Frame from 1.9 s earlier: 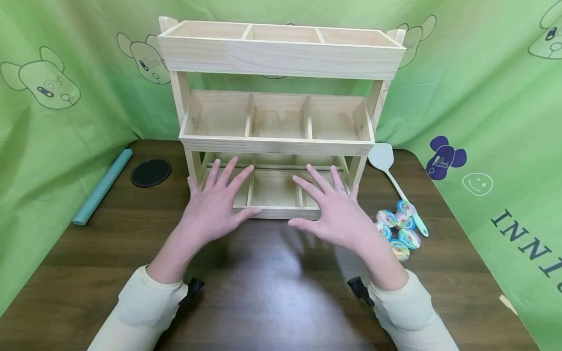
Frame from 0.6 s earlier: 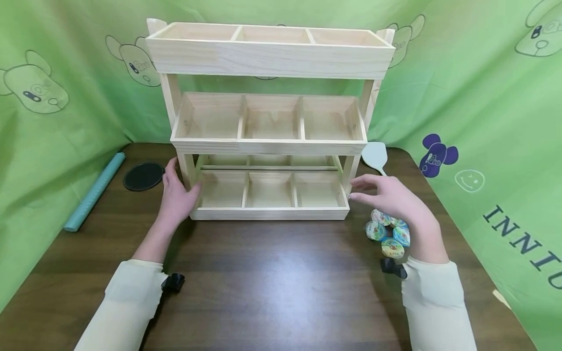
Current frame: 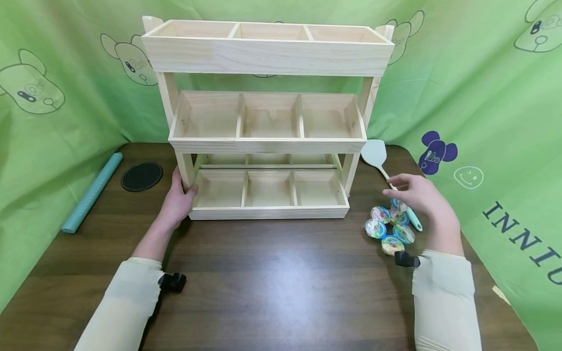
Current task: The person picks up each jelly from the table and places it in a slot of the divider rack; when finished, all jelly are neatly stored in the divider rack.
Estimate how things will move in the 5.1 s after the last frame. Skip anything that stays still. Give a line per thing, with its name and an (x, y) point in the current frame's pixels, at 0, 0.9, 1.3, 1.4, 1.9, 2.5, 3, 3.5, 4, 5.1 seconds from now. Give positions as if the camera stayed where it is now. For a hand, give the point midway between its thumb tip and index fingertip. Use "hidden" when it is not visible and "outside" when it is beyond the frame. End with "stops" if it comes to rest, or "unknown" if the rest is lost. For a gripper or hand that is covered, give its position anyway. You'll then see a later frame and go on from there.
pink jelly cup: (398, 204) (395, 201) (399, 198) (402, 196) (390, 188) (366, 190) (335, 191) (301, 192) (274, 192) (225, 187)
right hand: (391, 187) (397, 201) (402, 197) (404, 195) (393, 188) (368, 192) (336, 192) (302, 193) (275, 194) (225, 188)

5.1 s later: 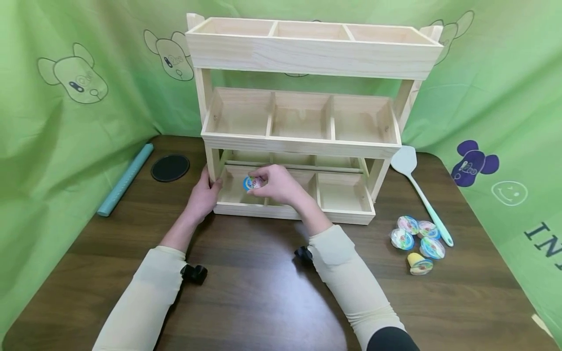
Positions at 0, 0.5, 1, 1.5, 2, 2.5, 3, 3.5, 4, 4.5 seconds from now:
pink jelly cup: (252, 184) (242, 184) (239, 185) (234, 183) (230, 181) (231, 181) stops
right hand: (251, 185) (242, 185) (238, 189) (236, 185) (235, 184) (238, 182) (239, 182) (258, 176) (284, 182) (309, 189)

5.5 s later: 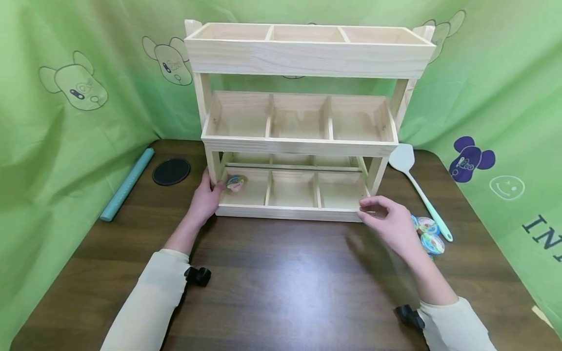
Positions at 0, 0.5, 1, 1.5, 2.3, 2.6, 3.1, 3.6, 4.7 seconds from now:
yellow jelly cup: (417, 260) (417, 260) (417, 260) (417, 260) (422, 258) (423, 260) (412, 243) (384, 225) (304, 202)
right hand: (365, 209) (401, 226) (423, 241) (436, 256) (430, 268) (432, 260) (415, 243) (385, 223) (304, 203)

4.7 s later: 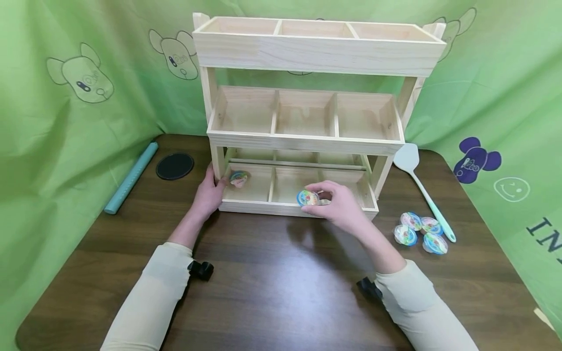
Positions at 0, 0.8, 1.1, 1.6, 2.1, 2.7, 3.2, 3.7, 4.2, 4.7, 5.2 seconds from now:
yellow jelly cup: (308, 199) (270, 186) (263, 181) (251, 183) (247, 187) stops
right hand: (308, 200) (269, 185) (262, 183) (252, 184) (248, 189) (247, 193) (247, 189) (256, 178) (275, 184) (300, 194) (338, 202)

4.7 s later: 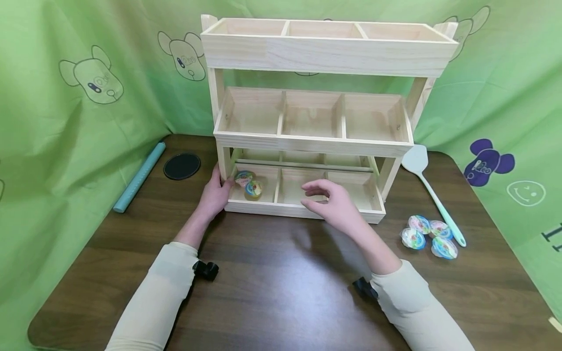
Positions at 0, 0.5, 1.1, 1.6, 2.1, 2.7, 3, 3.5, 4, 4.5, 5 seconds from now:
pale jelly cup with blue-white lid: (414, 239) (414, 239) (414, 239) (414, 239) (412, 236) (407, 235) (404, 237) (401, 237) (402, 228) (392, 215) (368, 200)
right hand: (306, 195) (344, 204) (383, 212) (406, 220) (415, 230) (411, 235) (408, 239) (407, 240) (407, 230) (395, 216) (370, 201)

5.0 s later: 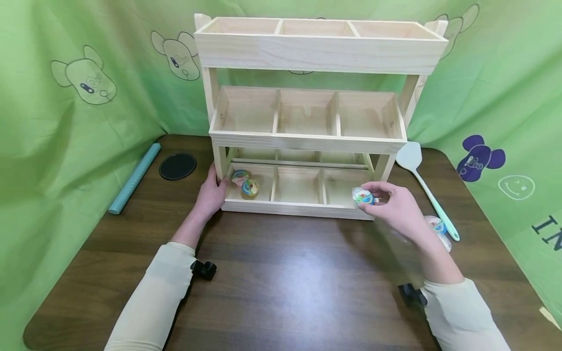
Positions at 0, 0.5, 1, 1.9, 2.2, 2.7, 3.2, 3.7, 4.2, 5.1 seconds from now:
pale jelly cup with blue-white lid: (363, 197) (345, 188) (324, 185) (299, 183) (292, 182) (285, 179) stops
right hand: (365, 198) (347, 189) (326, 186) (301, 183) (293, 185) (288, 180) (292, 181) (304, 180) (320, 187) (382, 201)

